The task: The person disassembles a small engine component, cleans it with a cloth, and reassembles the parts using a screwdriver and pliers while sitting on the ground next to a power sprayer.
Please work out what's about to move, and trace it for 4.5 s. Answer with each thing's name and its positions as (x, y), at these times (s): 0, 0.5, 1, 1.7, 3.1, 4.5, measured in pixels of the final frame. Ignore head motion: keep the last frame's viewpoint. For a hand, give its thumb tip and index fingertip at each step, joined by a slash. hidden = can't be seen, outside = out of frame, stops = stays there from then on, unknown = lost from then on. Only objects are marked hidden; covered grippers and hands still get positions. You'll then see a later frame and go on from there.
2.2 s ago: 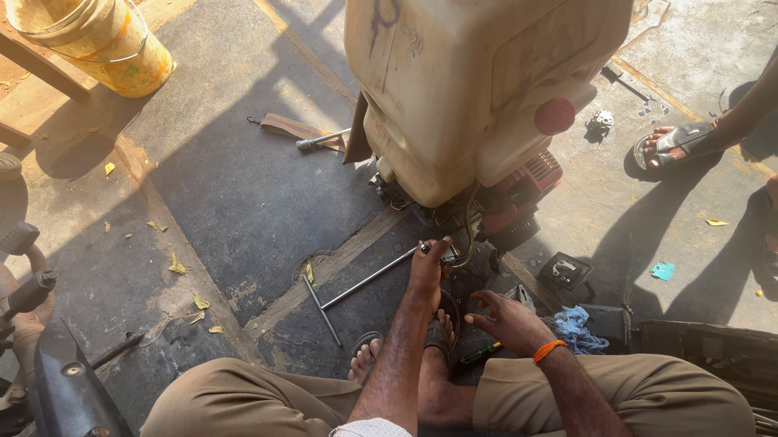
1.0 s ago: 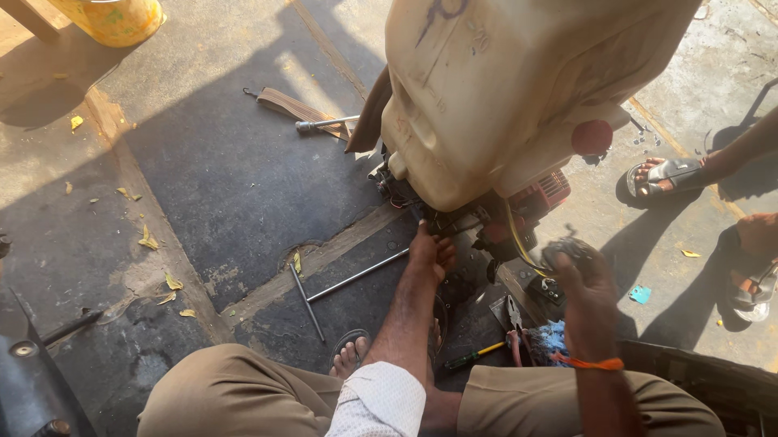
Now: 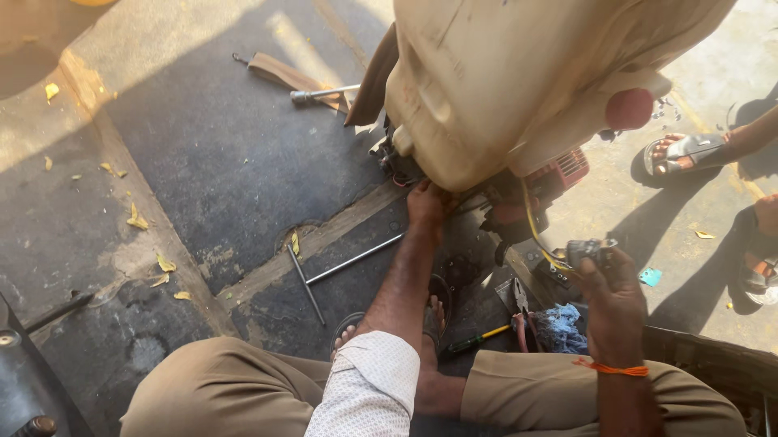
small metal carburetor: (588, 254) (557, 242) (546, 238) (607, 236) (495, 240) (483, 230)
left hand: (440, 176)/(443, 175) (443, 148)/(458, 132) (455, 147)/(468, 138) (461, 177)/(459, 170) (462, 195)/(470, 198) (480, 203)/(479, 204)
right hand: (587, 261)/(593, 242) (562, 257)/(563, 241) (551, 249)/(553, 232) (612, 237)/(609, 228) (482, 251)/(497, 224) (473, 239)/(489, 217)

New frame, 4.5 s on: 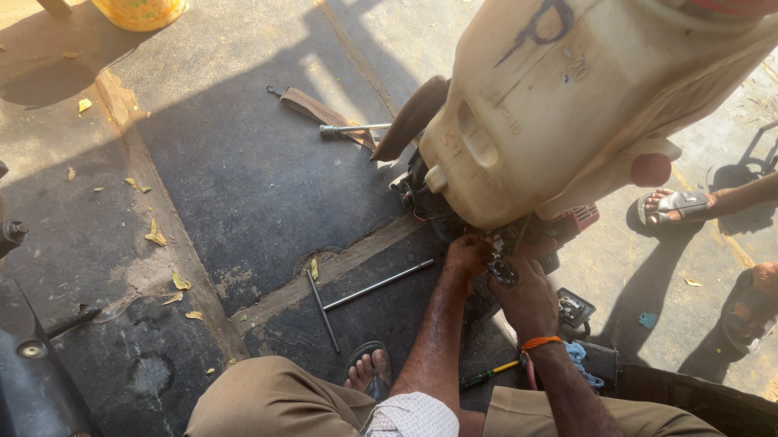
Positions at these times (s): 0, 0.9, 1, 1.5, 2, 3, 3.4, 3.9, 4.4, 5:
left hand: (492, 241)/(491, 242) (492, 241)/(492, 249) (491, 241)/(493, 246) (488, 242)/(497, 240) (494, 241)/(499, 245) (499, 280)/(491, 257) (510, 279)/(491, 255) (509, 274)/(489, 253) (503, 269)/(487, 251) (500, 268)/(484, 250)

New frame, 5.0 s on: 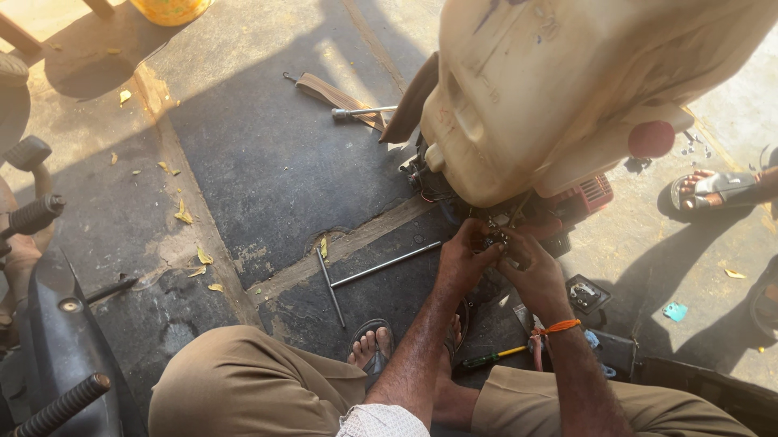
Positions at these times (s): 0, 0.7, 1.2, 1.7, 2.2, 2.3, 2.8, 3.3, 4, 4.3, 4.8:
right hand: (495, 260)/(505, 229) (494, 264)/(503, 231) (495, 263)/(506, 236) (496, 268)/(505, 239) (500, 263)/(505, 238) (500, 263)/(504, 239) (504, 242)/(511, 234) (504, 232)/(509, 232) (521, 237)/(516, 235) stops

